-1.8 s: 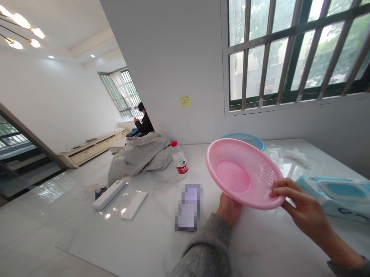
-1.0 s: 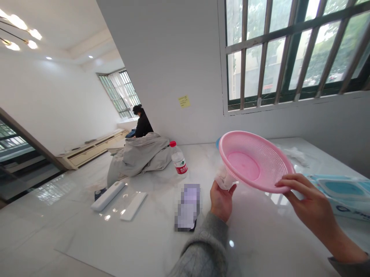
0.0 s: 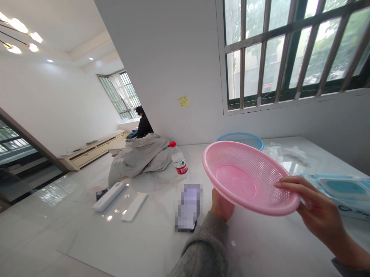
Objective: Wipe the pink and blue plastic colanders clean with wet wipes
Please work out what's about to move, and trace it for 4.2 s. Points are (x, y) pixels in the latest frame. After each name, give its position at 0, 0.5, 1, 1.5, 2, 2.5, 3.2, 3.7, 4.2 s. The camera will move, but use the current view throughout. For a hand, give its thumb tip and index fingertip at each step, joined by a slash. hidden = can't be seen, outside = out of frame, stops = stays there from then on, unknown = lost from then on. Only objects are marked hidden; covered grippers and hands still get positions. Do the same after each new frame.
pink plastic colander: (250, 178) (263, 172) (265, 159) (258, 172) (269, 169) (263, 165) (263, 156) (243, 170) (252, 173)
white wet wipe: (224, 182) (224, 183) (235, 184) (230, 188) (228, 180) (225, 180) (235, 185) (227, 184) (220, 184)
left hand: (225, 176)/(233, 173) (223, 177)/(225, 177) (230, 180)/(236, 179) (230, 179)/(235, 178) (225, 178)/(229, 176) (222, 178)/(225, 175) (232, 180)/(236, 180) (232, 179)/(238, 175) (221, 177)/(225, 175)
right hand: (288, 196)/(279, 187) (303, 187)/(299, 173) (294, 184)/(290, 174) (295, 185)/(288, 177) (304, 179)/(302, 171) (296, 183)/(294, 176) (286, 186)/(283, 179) (277, 192)/(271, 188) (288, 188)/(284, 178)

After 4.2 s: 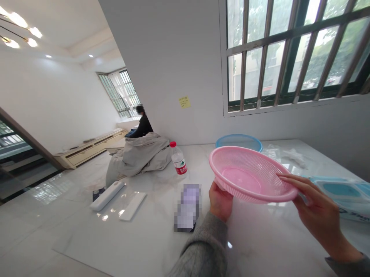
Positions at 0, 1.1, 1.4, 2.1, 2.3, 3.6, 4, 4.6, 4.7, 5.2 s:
pink plastic colander: (251, 175) (258, 159) (246, 164) (253, 179) (257, 176) (256, 164) (251, 161) (242, 178) (246, 177) (254, 174)
white wet wipe: (220, 185) (234, 188) (230, 187) (222, 184) (219, 184) (227, 184) (235, 191) (227, 187) (225, 186) (218, 183)
left hand: (221, 178)/(224, 176) (230, 180)/(234, 180) (229, 177)/(239, 175) (214, 174)/(224, 172) (215, 176)/(222, 173) (220, 178)/(225, 177) (231, 178)/(240, 176) unknown
right hand: (287, 190)/(283, 181) (280, 187)/(277, 182) (274, 193)/(270, 187) (293, 190)/(284, 180) (295, 189)/(288, 178) (282, 187)/(278, 179) (279, 189)/(276, 180) (278, 196)/(270, 185) (282, 194)/(274, 182) (291, 188)/(285, 176)

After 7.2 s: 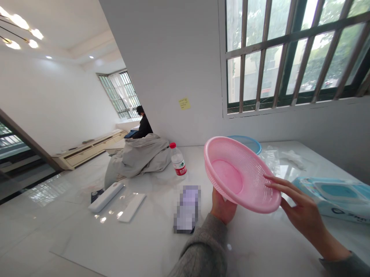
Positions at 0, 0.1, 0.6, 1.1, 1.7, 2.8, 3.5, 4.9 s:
pink plastic colander: (242, 174) (241, 177) (246, 175) (256, 164) (258, 158) (246, 176) (256, 162) (241, 177)
white wet wipe: hidden hidden (216, 189) (221, 181) (234, 188) (219, 192) (228, 186) hidden
right hand: (275, 193)/(267, 185) (276, 193)/(267, 184) (282, 189)/(276, 178) (286, 185)/(282, 173) (283, 184)/(280, 176) (283, 190)/(275, 178) (285, 183)/(282, 173) (275, 190)/(271, 185)

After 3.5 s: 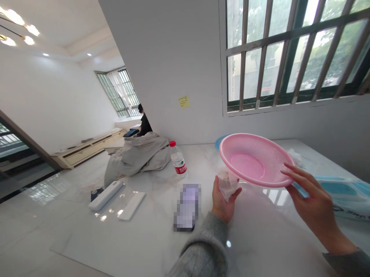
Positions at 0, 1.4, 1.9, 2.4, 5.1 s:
pink plastic colander: (257, 161) (241, 176) (281, 151) (252, 202) hidden
white wet wipe: (228, 185) hidden (231, 188) hidden (279, 202)
right hand: (285, 182)/(283, 171) (276, 188)/(271, 183) (289, 179)/(284, 179) (272, 187)/(272, 190) unknown

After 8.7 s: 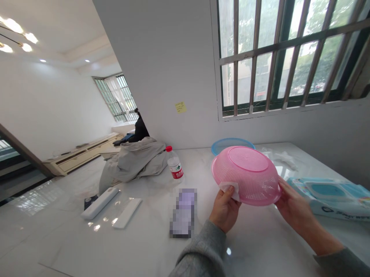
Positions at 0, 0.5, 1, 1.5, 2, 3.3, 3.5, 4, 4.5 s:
pink plastic colander: (246, 175) (242, 171) (244, 173) (252, 177) (259, 191) (240, 169) (243, 170) (241, 172) (241, 172)
white wet wipe: (230, 190) (230, 190) (227, 187) (221, 189) (219, 190) (227, 194) (233, 197) stops
left hand: (233, 187)/(234, 181) (232, 187)/(233, 180) (226, 183)/(227, 180) (224, 181)/(228, 178) (221, 177)/(232, 178) (219, 180)/(227, 174) (225, 183)/(233, 180) (233, 189)/(239, 185) (232, 189)/(237, 185)
right hand: (275, 180)/(272, 172) (264, 186)/(256, 178) (272, 180)/(268, 173) (285, 176)/(279, 173) (284, 176)/(280, 173) (262, 193)/(255, 181) (268, 186)/(259, 182) (267, 184)/(257, 181) (264, 190)/(252, 185)

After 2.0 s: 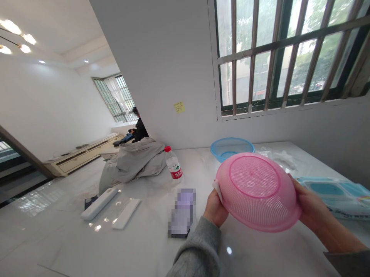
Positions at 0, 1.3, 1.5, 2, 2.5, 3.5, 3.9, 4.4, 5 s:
pink plastic colander: (258, 191) (239, 169) (242, 170) (239, 172) (239, 172) (246, 179) (244, 175) (248, 176) (242, 175)
white wet wipe: (217, 190) (225, 194) (231, 197) (234, 201) (233, 200) (224, 197) (234, 200) (236, 201) (229, 196)
left hand: (219, 178)/(231, 178) (218, 180)/(225, 174) (223, 183)/(232, 180) (231, 189)/(237, 185) (231, 189)/(235, 185) (220, 183)/(225, 182) (227, 187)/(237, 180) (234, 191)/(240, 186) (220, 182)/(224, 178)
right hand: (283, 175)/(279, 173) (261, 193)/(253, 181) (266, 186)/(257, 182) (265, 184)/(255, 181) (262, 190)/(251, 185) (280, 179)/(272, 174) (264, 191)/(256, 181) (265, 189)/(254, 181) (267, 185)/(260, 185)

